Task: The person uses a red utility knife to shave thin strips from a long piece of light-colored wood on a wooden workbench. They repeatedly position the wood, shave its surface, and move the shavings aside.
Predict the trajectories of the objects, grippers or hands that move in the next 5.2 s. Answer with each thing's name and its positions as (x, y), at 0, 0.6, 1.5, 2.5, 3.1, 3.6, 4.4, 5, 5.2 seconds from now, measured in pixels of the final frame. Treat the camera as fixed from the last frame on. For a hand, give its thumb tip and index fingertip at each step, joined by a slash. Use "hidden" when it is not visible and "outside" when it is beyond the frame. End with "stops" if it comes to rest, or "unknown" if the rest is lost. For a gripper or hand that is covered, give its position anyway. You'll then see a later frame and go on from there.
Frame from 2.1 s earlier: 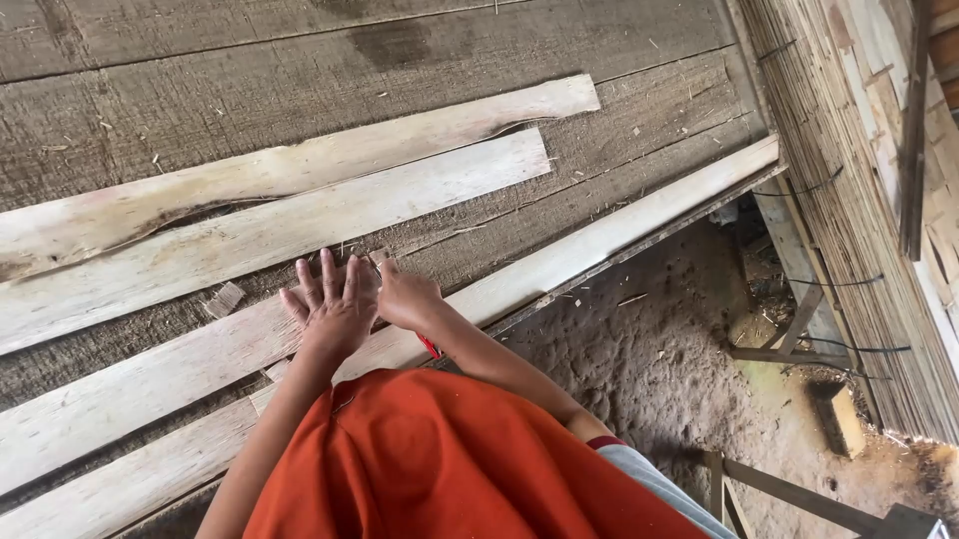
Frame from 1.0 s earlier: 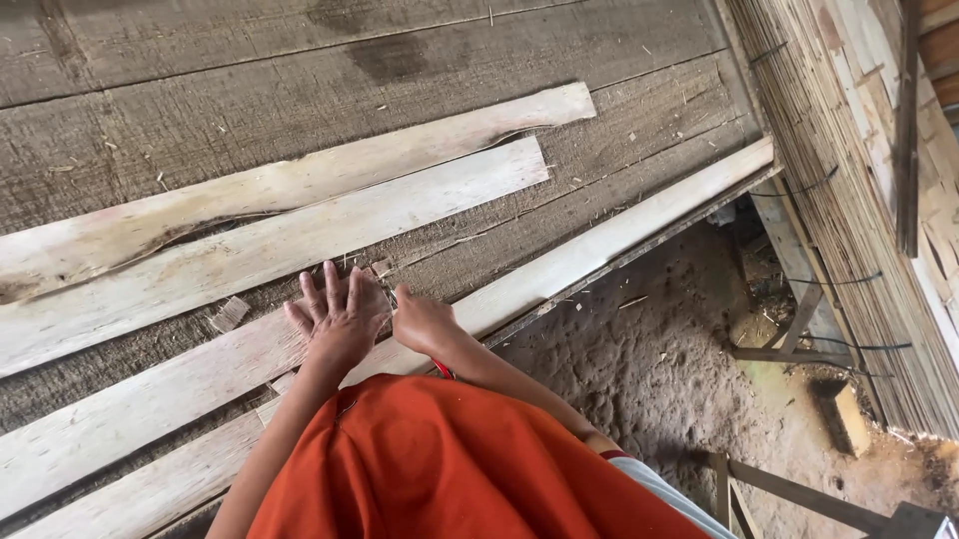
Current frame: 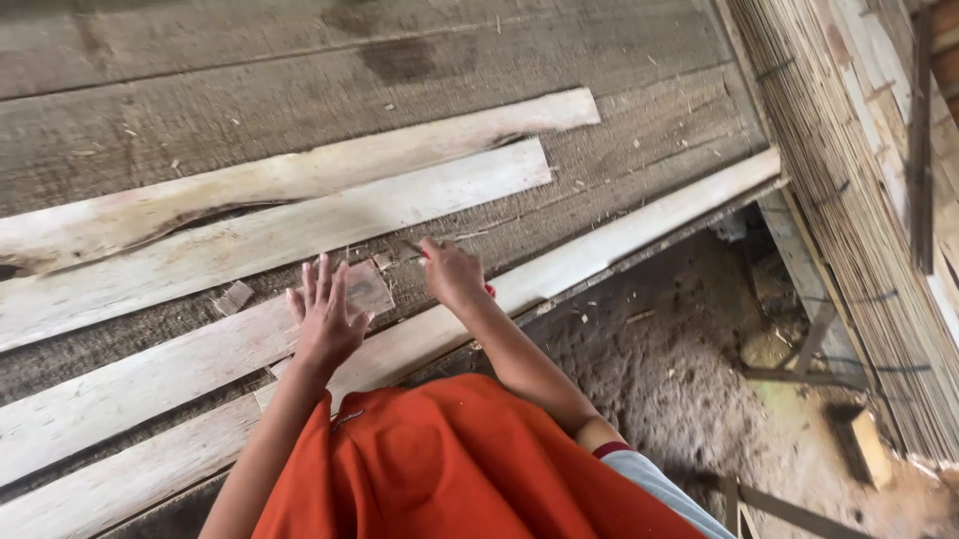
red utility knife: (462, 274) (471, 247) stops
pink-tinged wood veneer strip: (172, 374) (122, 397) (137, 315) (171, 280) (146, 301) stops
long cream wood veneer strip: (135, 473) (135, 473) (135, 473) (135, 473) (135, 473) (102, 488) (87, 488) (76, 488) (73, 490)
left hand: (368, 319)/(345, 266) (312, 326)/(316, 308) (261, 308)/(263, 321) (264, 298)/(251, 292) (260, 347)/(261, 349) (259, 399)/(256, 388) (227, 420)/(223, 401) (223, 427)/(213, 399) (213, 432)/(208, 401)
right hand: (429, 264)/(424, 253) (356, 318)/(349, 281) (418, 251)/(431, 241) (382, 274)/(370, 242) (329, 360)/(327, 340) (315, 396)/(303, 368) (275, 424)/(259, 393) (281, 413)/(259, 382) (286, 404)/(264, 382)

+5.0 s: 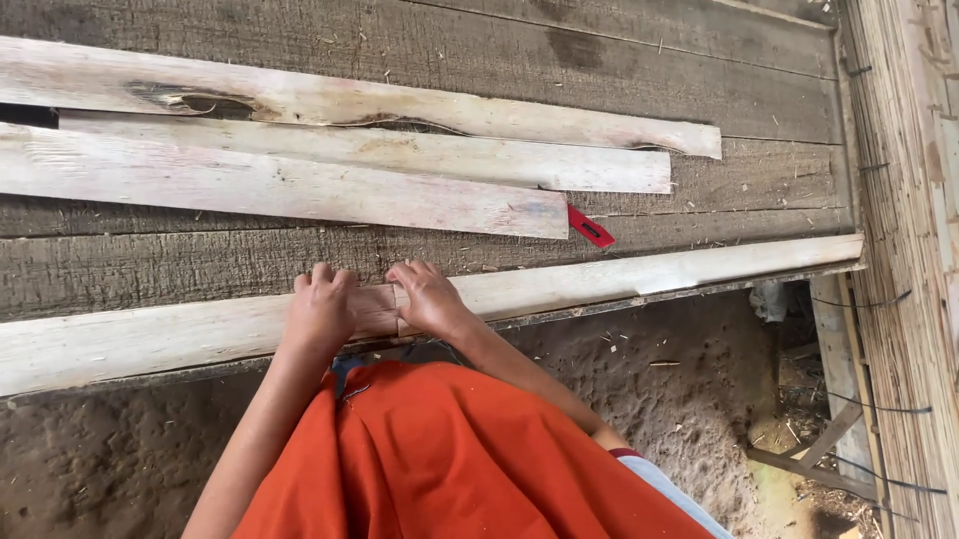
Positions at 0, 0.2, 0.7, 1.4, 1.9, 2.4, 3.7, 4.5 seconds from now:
long cream wood veneer strip: (180, 335) (175, 336) (185, 335) (187, 334) (187, 298) (179, 285) (241, 199) (306, 195)
left hand: (345, 314)/(345, 287) (338, 315)/(342, 287) (350, 316)/(344, 282) (338, 299)/(345, 292) (336, 280)/(346, 252) (335, 304)/(324, 232) (270, 247)/(249, 186) (336, 234)/(327, 168)
right hand: (400, 317)/(392, 283) (404, 312)/(395, 285) (396, 313)/(391, 287) (392, 305)/(394, 285) (382, 297)/(383, 289) (386, 273)/(384, 269) (433, 185)/(433, 188) (470, 166)/(478, 170)

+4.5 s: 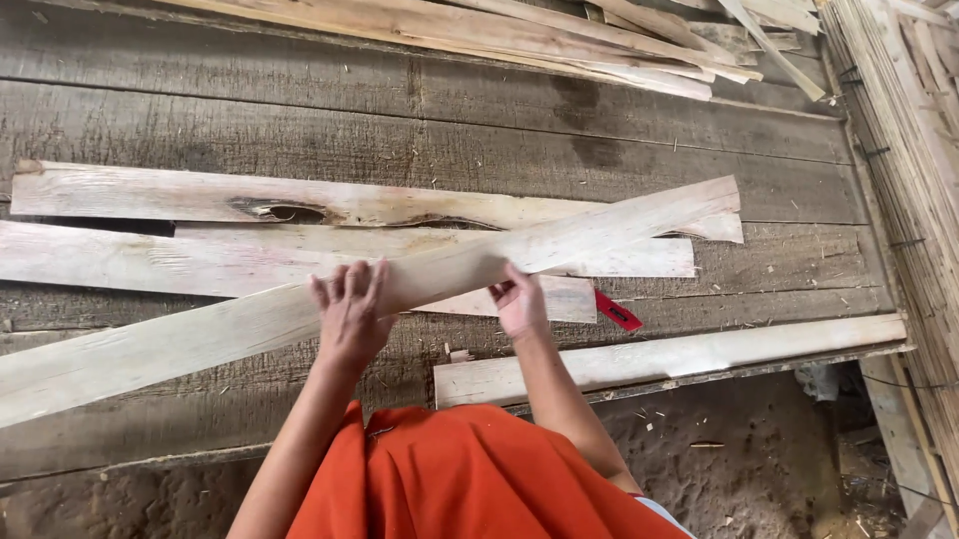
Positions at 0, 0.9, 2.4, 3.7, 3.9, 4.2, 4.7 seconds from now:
long cream wood veneer strip: (367, 289) (451, 282) (18, 325) (199, 390) (195, 394) (171, 410) (187, 413)
left hand: (388, 320)/(385, 264) (419, 302)/(404, 304) outside (325, 356)/(321, 349) (326, 360)/(319, 357) (285, 363)/(284, 355) (286, 382)/(282, 374)
right hand: (508, 260)/(515, 262) (491, 268)/(495, 252) (245, 348)/(227, 339) (394, 366)/(388, 342) (439, 370)/(429, 354) (380, 372)/(362, 363) (402, 378)/(384, 369)

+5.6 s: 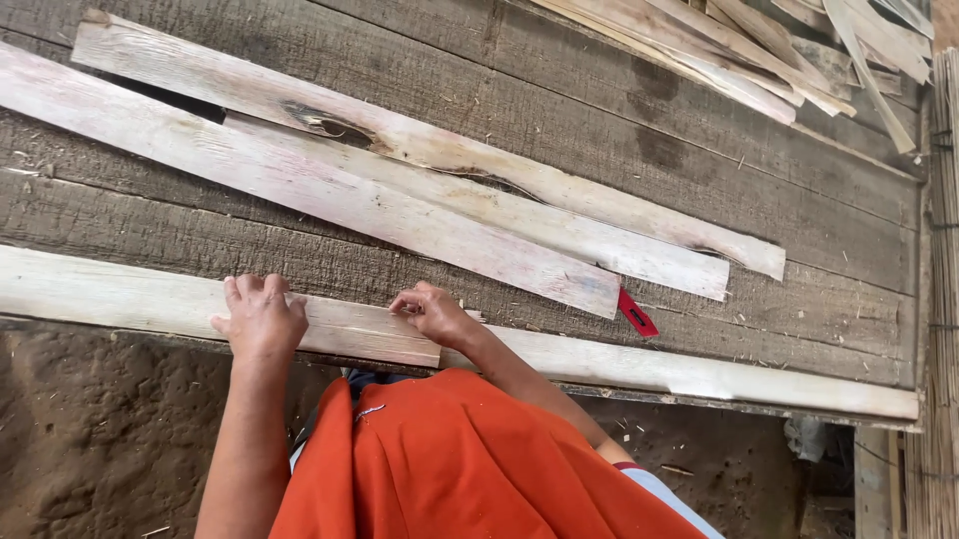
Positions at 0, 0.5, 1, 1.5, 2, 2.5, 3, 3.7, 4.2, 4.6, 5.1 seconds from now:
long cream wood veneer strip: (195, 305) (185, 307) (192, 309) (232, 314) (260, 315) (271, 307) stops
left hand: (299, 303)/(285, 293) (302, 303)/(284, 293) (308, 310)/(282, 296) (303, 314)/(282, 292) (397, 352)/(395, 293) (411, 347)/(422, 300) (427, 347)/(438, 316) (546, 361)/(558, 332) (550, 345)/(557, 338) (548, 345)/(565, 343) (544, 357)/(552, 332)
right hand: (410, 322)/(396, 315) (409, 323)/(395, 317) (405, 324)/(394, 318) (443, 329)/(440, 314) (432, 356)/(435, 315) (462, 340)/(469, 318) (468, 336)/(476, 317) (573, 357)/(584, 340) (580, 340)/(597, 339) (584, 340)/(592, 343) (582, 349)/(597, 344)

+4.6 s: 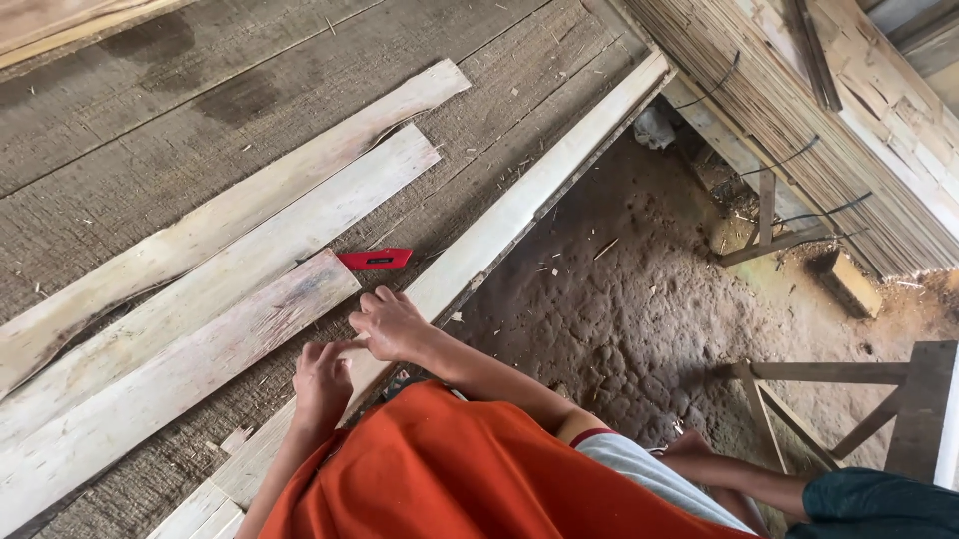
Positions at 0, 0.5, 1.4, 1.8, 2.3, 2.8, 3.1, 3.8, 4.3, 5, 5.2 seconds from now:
pink-tinged wood veneer strip: (172, 376) (172, 376) (172, 376) (172, 376) (172, 376) (172, 376) (172, 376) (172, 376) (58, 457) (66, 434) (98, 390)
long cream wood veneer strip: (202, 515) (202, 515) (202, 515) (202, 515) (202, 515) (202, 515) (202, 515) outside outside stops
narrow whitish wood veneer strip: (468, 253) (468, 254) (466, 258) (468, 254) (469, 254) (480, 251) (490, 240) (487, 237) (510, 219) stops
left hand: (346, 365)/(357, 348) (350, 381)/(336, 354) (351, 386)/(336, 359) (344, 387)/(336, 360) (358, 396)/(340, 358) (320, 406)/(319, 381) (241, 475)/(237, 462) (224, 485)/(212, 478) (243, 422)/(228, 431) (139, 414)/(128, 413) (178, 371)/(166, 374)
right hand: (345, 348)/(364, 333) (350, 357)/(368, 330) (374, 353)/(373, 323) (384, 355)/(371, 324) (380, 369)/(367, 328) (367, 376)/(352, 342) (317, 420)/(299, 398) (307, 445)/(280, 412) (304, 350)/(249, 307) (320, 289)/(266, 254) (305, 280)/(265, 263)

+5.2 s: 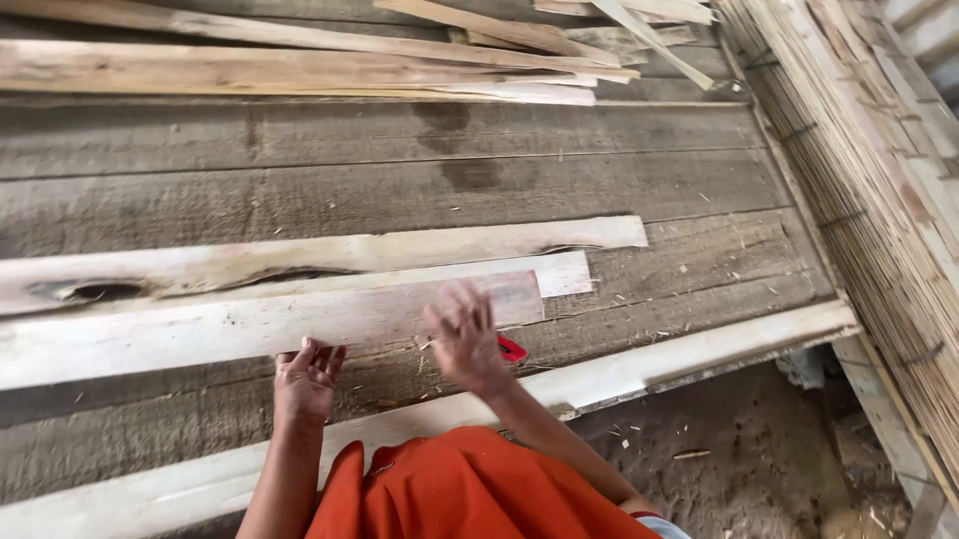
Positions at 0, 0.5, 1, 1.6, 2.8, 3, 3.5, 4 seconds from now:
pink-tinged wood veneer strip: (262, 326) (358, 303) (443, 258) (444, 248) (512, 219) (522, 212) (544, 190) (538, 183)
left hand: (309, 343)/(299, 339) (404, 321)/(406, 324) (349, 282)/(364, 277) (399, 227)/(410, 231) (369, 256)/(350, 208) (371, 212)/(356, 199) (396, 209)/(402, 190) (395, 187)/(391, 169)
right hand: (439, 333)/(425, 307) (470, 290)/(460, 290) (485, 248)/(485, 245) (457, 226)/(461, 227) (452, 207)/(492, 208) (465, 204)/(499, 207) (487, 177)/(520, 188) (479, 156)/(516, 162)

